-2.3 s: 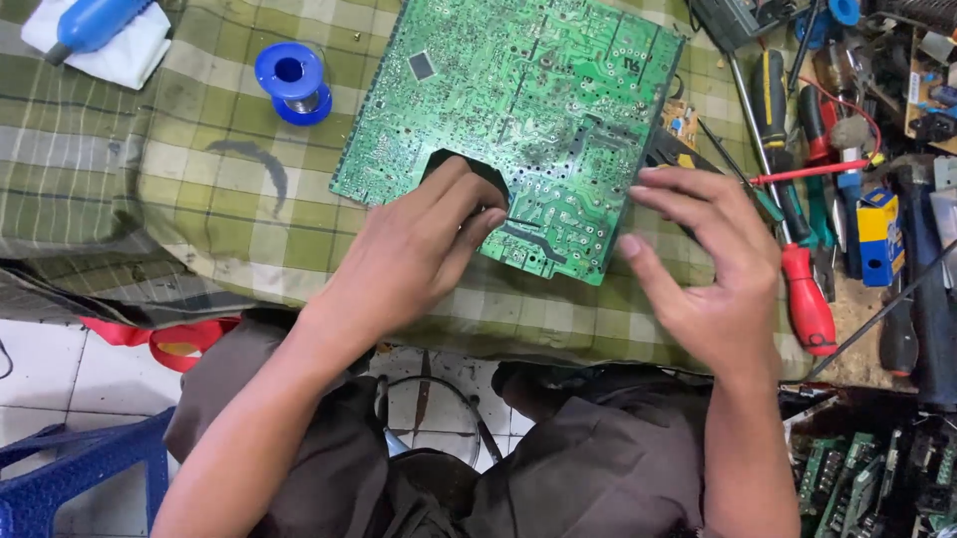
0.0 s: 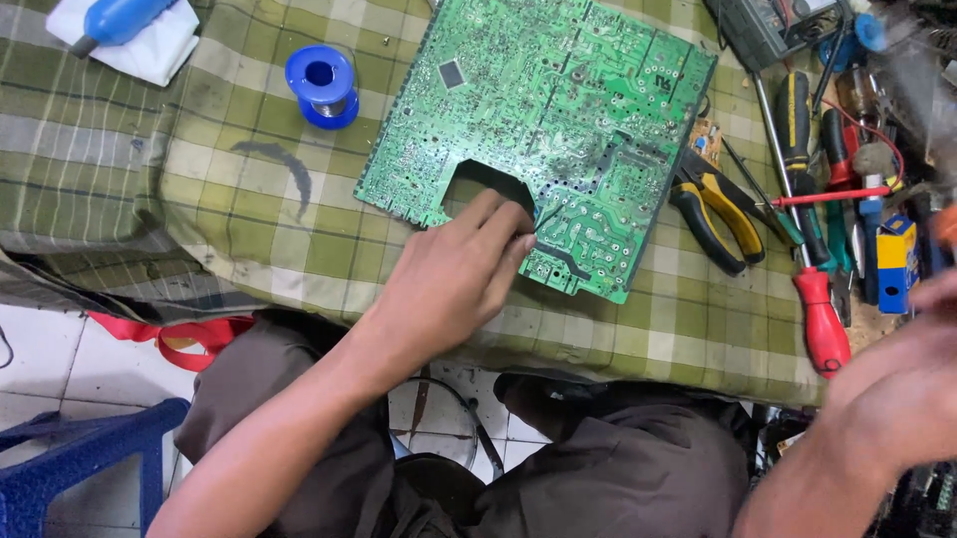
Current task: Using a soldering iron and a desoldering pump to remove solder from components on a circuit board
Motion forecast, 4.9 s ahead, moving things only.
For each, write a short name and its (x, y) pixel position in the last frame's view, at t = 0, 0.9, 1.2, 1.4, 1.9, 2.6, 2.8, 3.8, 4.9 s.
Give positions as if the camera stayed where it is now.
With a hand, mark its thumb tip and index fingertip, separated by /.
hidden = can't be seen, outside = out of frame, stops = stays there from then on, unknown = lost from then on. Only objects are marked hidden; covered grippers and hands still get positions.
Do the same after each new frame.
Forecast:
orange-handled soldering iron: (939, 217) (745, 327) (741, 326) (737, 323) (725, 324) (720, 327) (723, 329) (721, 334) (713, 333)
left hand: (531, 241)/(520, 237) (541, 246)/(526, 242) (539, 241)/(525, 235) (537, 237)/(524, 235) (541, 232)/(522, 234) (543, 225)/(523, 235) stops
right hand: outside/(930, 261) (776, 348)/(801, 348) (769, 346)/(792, 347) (764, 345)/(789, 345) (752, 344)/(776, 344) (746, 345)/(769, 349) (753, 349)/(775, 349) (749, 355)/(767, 355) (740, 354)/(765, 353)

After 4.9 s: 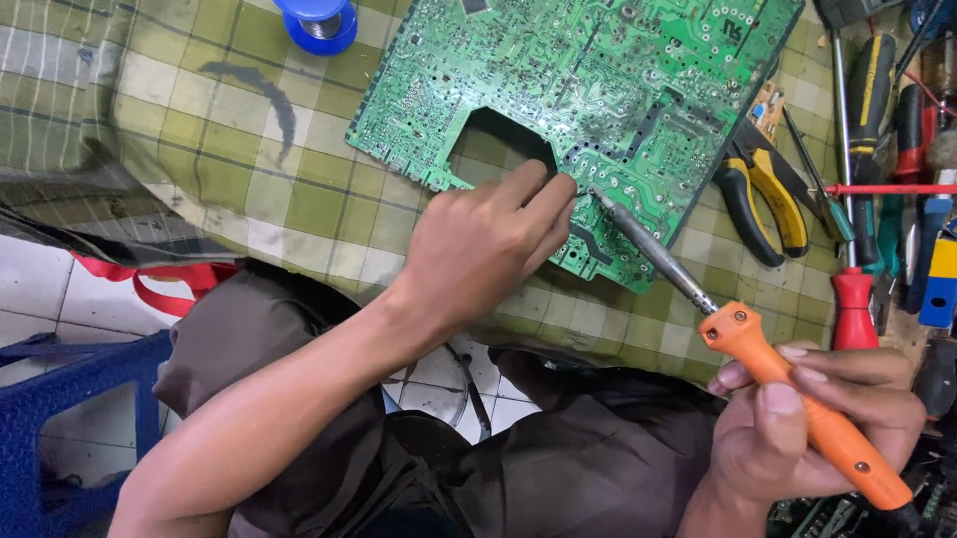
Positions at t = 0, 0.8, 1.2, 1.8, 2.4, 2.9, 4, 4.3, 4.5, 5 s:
right hand: (783, 383)/(810, 382) (789, 385)/(818, 390) (787, 384)/(816, 387) (783, 381)/(815, 388) (778, 383)/(811, 387) (777, 385)/(815, 392) (797, 386)/(829, 387) (792, 381)/(827, 385) (784, 379)/(817, 383) (786, 378)/(818, 383)

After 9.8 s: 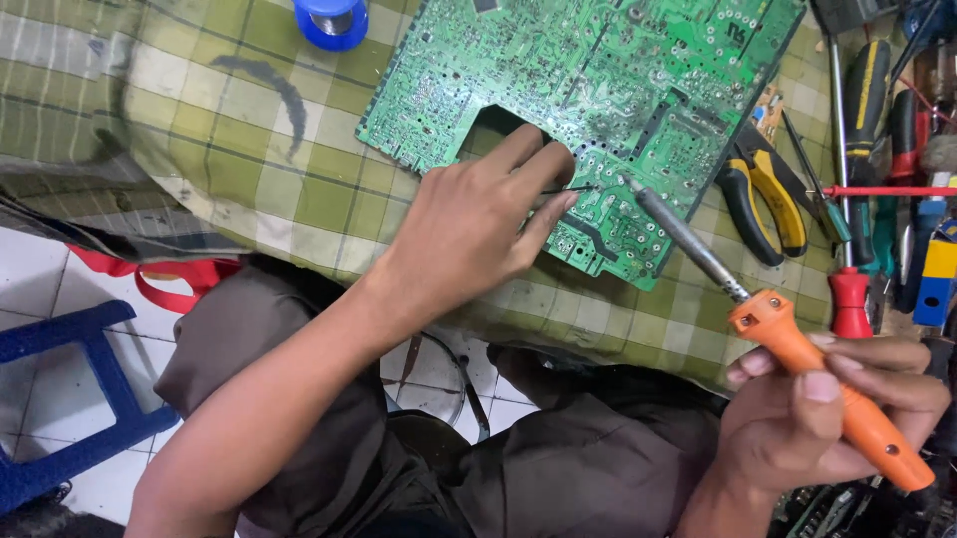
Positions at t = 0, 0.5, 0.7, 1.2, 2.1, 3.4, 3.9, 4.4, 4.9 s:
orange-handled soldering iron: (781, 338) (886, 338) (911, 340) outside outside (947, 329) (942, 332) (923, 320) (856, 311)
blue spool of solder wire: (330, 16) (330, 16) (330, 16) (330, 16) (330, 16) (330, 16) outside (413, 64) (557, 221)
short black wire: (561, 190) (524, 160) (448, 142) (351, 117) (536, 192) (470, 75) (416, 94) stops
left hand: (569, 192)/(555, 170) (528, 165)/(515, 155) (483, 136)/(471, 129) (378, 115)/(377, 105) (559, 183)/(556, 171) (472, 93)/(457, 81) (383, 34)/outside (453, 91)/outside (595, 260)/(591, 163)
right hand: (825, 369)/(847, 371) (948, 387)/(943, 378) outside outside outside outside outside (932, 382)/outside (840, 369)/(866, 387)

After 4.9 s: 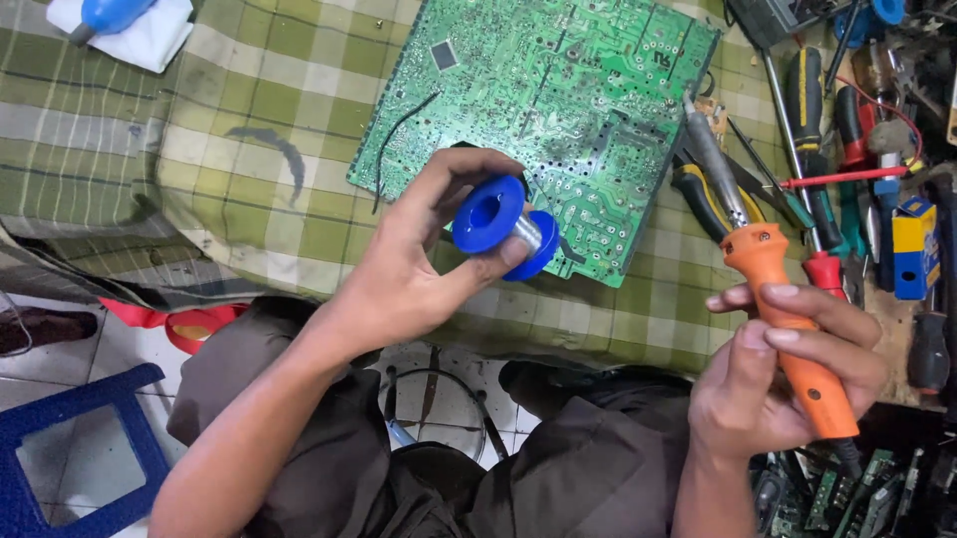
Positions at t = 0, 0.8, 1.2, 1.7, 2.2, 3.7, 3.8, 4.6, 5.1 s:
orange-handled soldering iron: (766, 273) (674, 277) (669, 292) (768, 280) (767, 311) (729, 291) (729, 291) (721, 301) (716, 309)
blue spool of solder wire: (505, 227) (542, 350) (545, 371) (474, 314) (467, 244) (493, 241) stops
left hand: (522, 248)/(515, 173) (558, 368)/(569, 332) (548, 407)/(569, 345) (504, 356)/(509, 270) (469, 281)/(474, 201) (492, 273)/(500, 205) stops
right hand: (760, 325)/(787, 340) (600, 348)/(623, 322) (632, 359)/(648, 350) (771, 368)/(781, 348) (792, 342)/(840, 344) (754, 299)/(783, 305) (755, 300)/(783, 303) (747, 314)/(782, 322) (740, 322)/(768, 323)

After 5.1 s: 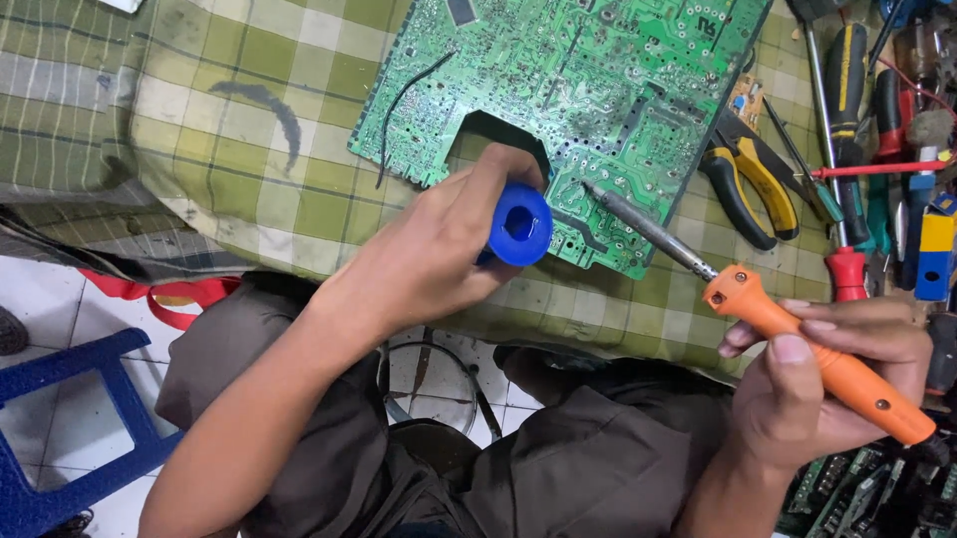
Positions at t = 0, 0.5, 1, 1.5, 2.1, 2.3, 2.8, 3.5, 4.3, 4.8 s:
orange-handled soldering iron: (760, 312) (755, 314) (754, 314) (754, 316) (756, 316) (768, 311) (769, 309) (768, 302) (752, 352) (672, 361)
blue spool of solder wire: (516, 224) (521, 227) (525, 227) (524, 225) (501, 210) (501, 212) (500, 213) (504, 214) (505, 217) (500, 224)
left hand: (519, 262)/(530, 186) (524, 266)/(535, 192) (523, 265)/(539, 187) (522, 258)/(539, 184) (513, 256)/(515, 167) (508, 257)/(515, 166) (499, 251)/(512, 173) (506, 251)/(518, 172) (503, 255)/(519, 176) (500, 258)/(510, 174)
right hand: (788, 330)/(816, 331) (788, 332)/(815, 333) (787, 337)/(815, 334) (786, 339)/(815, 338) (789, 338)/(816, 334) (800, 330)/(836, 335) (806, 329)/(839, 333) (802, 316)/(827, 324) (779, 393)/(815, 387) (677, 370)/(723, 403)

